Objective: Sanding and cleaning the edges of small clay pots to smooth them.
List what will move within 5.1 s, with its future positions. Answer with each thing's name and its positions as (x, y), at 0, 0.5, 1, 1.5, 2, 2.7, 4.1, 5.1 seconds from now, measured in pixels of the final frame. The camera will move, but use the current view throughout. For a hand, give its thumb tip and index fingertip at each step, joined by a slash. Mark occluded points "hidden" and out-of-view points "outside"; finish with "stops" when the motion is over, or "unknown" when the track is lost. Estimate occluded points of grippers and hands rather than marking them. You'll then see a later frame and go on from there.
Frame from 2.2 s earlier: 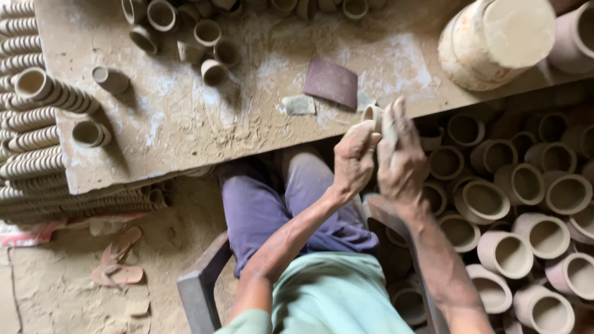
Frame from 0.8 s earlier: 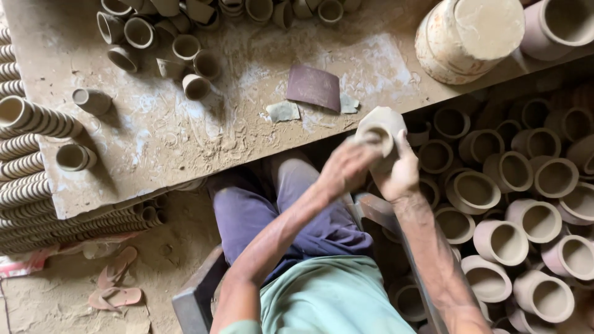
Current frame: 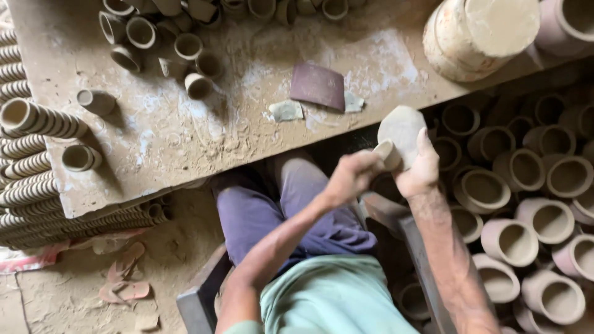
small ribbed clay cup: (387, 155) (362, 143) (373, 140) (393, 154) (399, 150) (367, 139) (372, 132) (367, 119)
octagonal grey-green sandpaper piece: (402, 133) (409, 146) (394, 151) (400, 135) (415, 124) (416, 139) (404, 144) (376, 142)
left hand: (379, 163)/(382, 151) (343, 139)/(360, 132) (373, 166)/(381, 157) (386, 161)/(393, 154) (389, 166)/(396, 154) (348, 140)/(364, 130) (363, 140)/(373, 127) (367, 127)/(376, 125)
right hand: (428, 128)/(402, 115) (428, 149)/(417, 136) (408, 148)/(384, 137) (423, 137)/(394, 131) (437, 122)/(410, 111) (437, 140)/(422, 125) (402, 155)/(406, 129) (378, 155)/(382, 122)

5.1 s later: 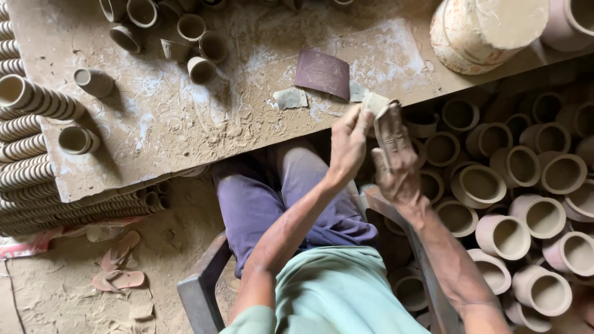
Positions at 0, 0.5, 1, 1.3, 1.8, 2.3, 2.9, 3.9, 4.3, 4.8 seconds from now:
small ribbed clay cup: (375, 107) (379, 116) (393, 119) (390, 117) (406, 126) (381, 123) (383, 119) (382, 116) (374, 113) (375, 112)
octagonal grey-green sandpaper piece: (383, 130) (413, 124) (412, 114) (406, 123) (417, 120) (425, 120) (425, 129) (390, 134) (387, 133) (390, 129)
left hand: (374, 115)/(383, 113) (364, 112)/(378, 107) (386, 126)/(390, 119) (385, 136)/(396, 128) (395, 136)/(405, 130) (364, 121)/(382, 112) (368, 120)/(383, 114) (376, 114)/(388, 113) (364, 107)/(379, 106) (366, 107)/(380, 105)
right hand: (385, 143)/(391, 110) (409, 134)/(409, 109) (408, 131)/(411, 91) (438, 117)/(396, 105) (450, 117)/(410, 103) (459, 119)/(438, 102) (441, 138)/(424, 118) (383, 149)/(396, 110) (381, 150)/(395, 111) (384, 146)/(396, 106)

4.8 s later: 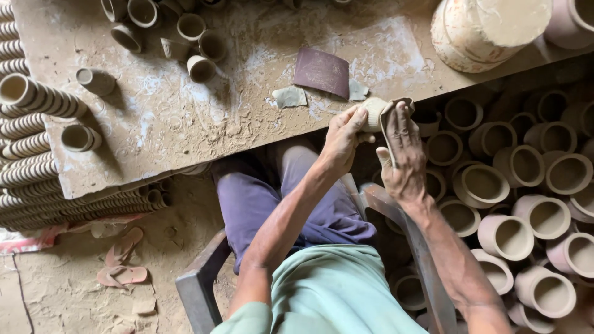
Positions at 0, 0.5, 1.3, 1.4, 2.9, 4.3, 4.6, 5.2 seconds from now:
small ribbed clay cup: (374, 114) (380, 112) (386, 97) (404, 123) (407, 141) (394, 126) (406, 139) (413, 153)
octagonal grey-green sandpaper piece: (388, 130) (385, 131) (408, 116) (407, 106) (421, 121) (421, 130) (413, 122) (427, 126)
left hand: (365, 109)/(379, 107) (373, 109)/(386, 109) (382, 128)/(395, 120) (388, 138)/(401, 130) (356, 139)/(360, 109) (384, 140)/(390, 133) (390, 149)/(399, 142) (393, 169)/(407, 158)
right hand: (382, 147)/(394, 107) (380, 145)/(392, 107) (434, 114)/(404, 101) (437, 110)/(406, 101) (431, 126)/(418, 123) (436, 133)/(412, 121) (443, 125)/(409, 115) (460, 118)/(426, 103)

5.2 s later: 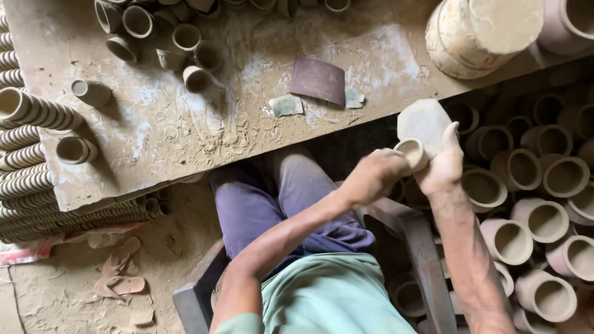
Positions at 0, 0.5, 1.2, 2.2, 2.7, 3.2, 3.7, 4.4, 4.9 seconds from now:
small ribbed clay cup: (410, 154) (373, 127) (385, 148) (394, 139) (383, 131) (393, 136) (388, 120) (368, 133) (369, 135)
octagonal grey-green sandpaper piece: (424, 126) (438, 130) (425, 138) (413, 128) (415, 126) (412, 133) (403, 120) (420, 124) (421, 134)
left hand: (391, 170)/(405, 159) (350, 129)/(371, 122) (367, 139)/(379, 145) (388, 146)/(392, 141) (373, 134)/(384, 128) (390, 147)/(396, 142) (383, 149)/(394, 139) (352, 131)/(368, 124) (358, 140)/(369, 135)
right hand: (456, 118)/(423, 104) (468, 127)/(447, 110) (451, 141)/(432, 126) (398, 149)/(402, 108) (421, 145)/(419, 133) (394, 147)/(410, 108) (435, 114)/(398, 101) (456, 120)/(426, 102) (452, 134)/(429, 116)

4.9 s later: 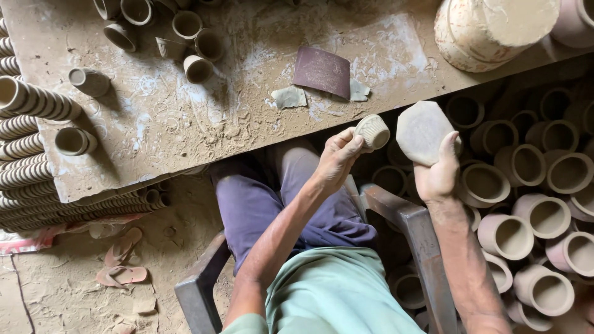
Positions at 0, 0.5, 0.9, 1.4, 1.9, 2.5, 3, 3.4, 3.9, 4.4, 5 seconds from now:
small ribbed clay cup: (372, 133) (377, 130) (381, 123) (369, 124) (376, 122) (374, 111) (382, 123) (345, 111) (353, 127) (372, 156) (366, 167)
octagonal grey-green sandpaper piece: (425, 133) (392, 140) (395, 131) (403, 128) (386, 136) (383, 138) (386, 115) (420, 119) (426, 108) (419, 92) (407, 84)
left hand: (361, 137)/(371, 133) (373, 138)/(383, 133) (372, 131)/(380, 128) (355, 123)/(370, 116) (369, 133)/(374, 122) (374, 125)/(375, 116) (378, 132)/(381, 125) (328, 112)/(344, 99) (345, 132)/(347, 118) (375, 176)/(369, 139) (353, 169)/(376, 154)
right hand: (458, 133)/(434, 114) (387, 159)/(394, 118) (383, 148)/(396, 108) (415, 135)/(393, 119) (374, 143)/(385, 105) (381, 132)/(392, 94) (423, 102)/(404, 91) (445, 109)/(435, 101) (437, 103)/(428, 91) (418, 96)/(420, 75) (404, 95)/(407, 69)

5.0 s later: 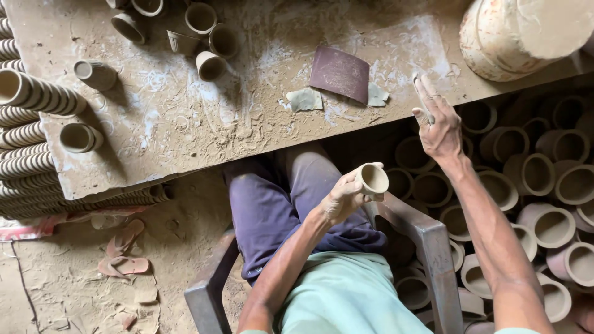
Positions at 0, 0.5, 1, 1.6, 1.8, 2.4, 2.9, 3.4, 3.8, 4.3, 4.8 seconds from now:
small ribbed clay cup: (372, 179) (361, 187) (273, 167) (223, 156) (216, 158) (208, 161) (210, 162) (208, 164) (212, 165) (271, 158) hidden
octagonal grey-green sandpaper piece: (424, 100) (402, 82) (400, 92) stops
small torn grey-green sandpaper scrap: (377, 95) (377, 95) (377, 95) (377, 95) (377, 95) (377, 95) (370, 83) (345, 87) (348, 80) (400, 120) (426, 146)
left hand: (359, 182)/(382, 165) (347, 193)/(370, 172) (255, 181)/(283, 140) (205, 158)/(223, 134) (199, 160)/(215, 135) (191, 163)/(209, 136) (192, 164)/(208, 137) (192, 166)/(211, 140) (194, 167)/(212, 140) (283, 167)/(284, 142) (385, 148)/(386, 142)
right hand: (415, 106)/(420, 78) (393, 106)/(394, 75) (353, 103)/(359, 72) (370, 93)/(383, 72) (371, 95)/(383, 76) (369, 91)/(380, 76) (386, 75)/(392, 72) (360, 69)/(357, 69) (370, 70)/(366, 52) (412, 116)/(425, 80) (419, 142)/(431, 113)

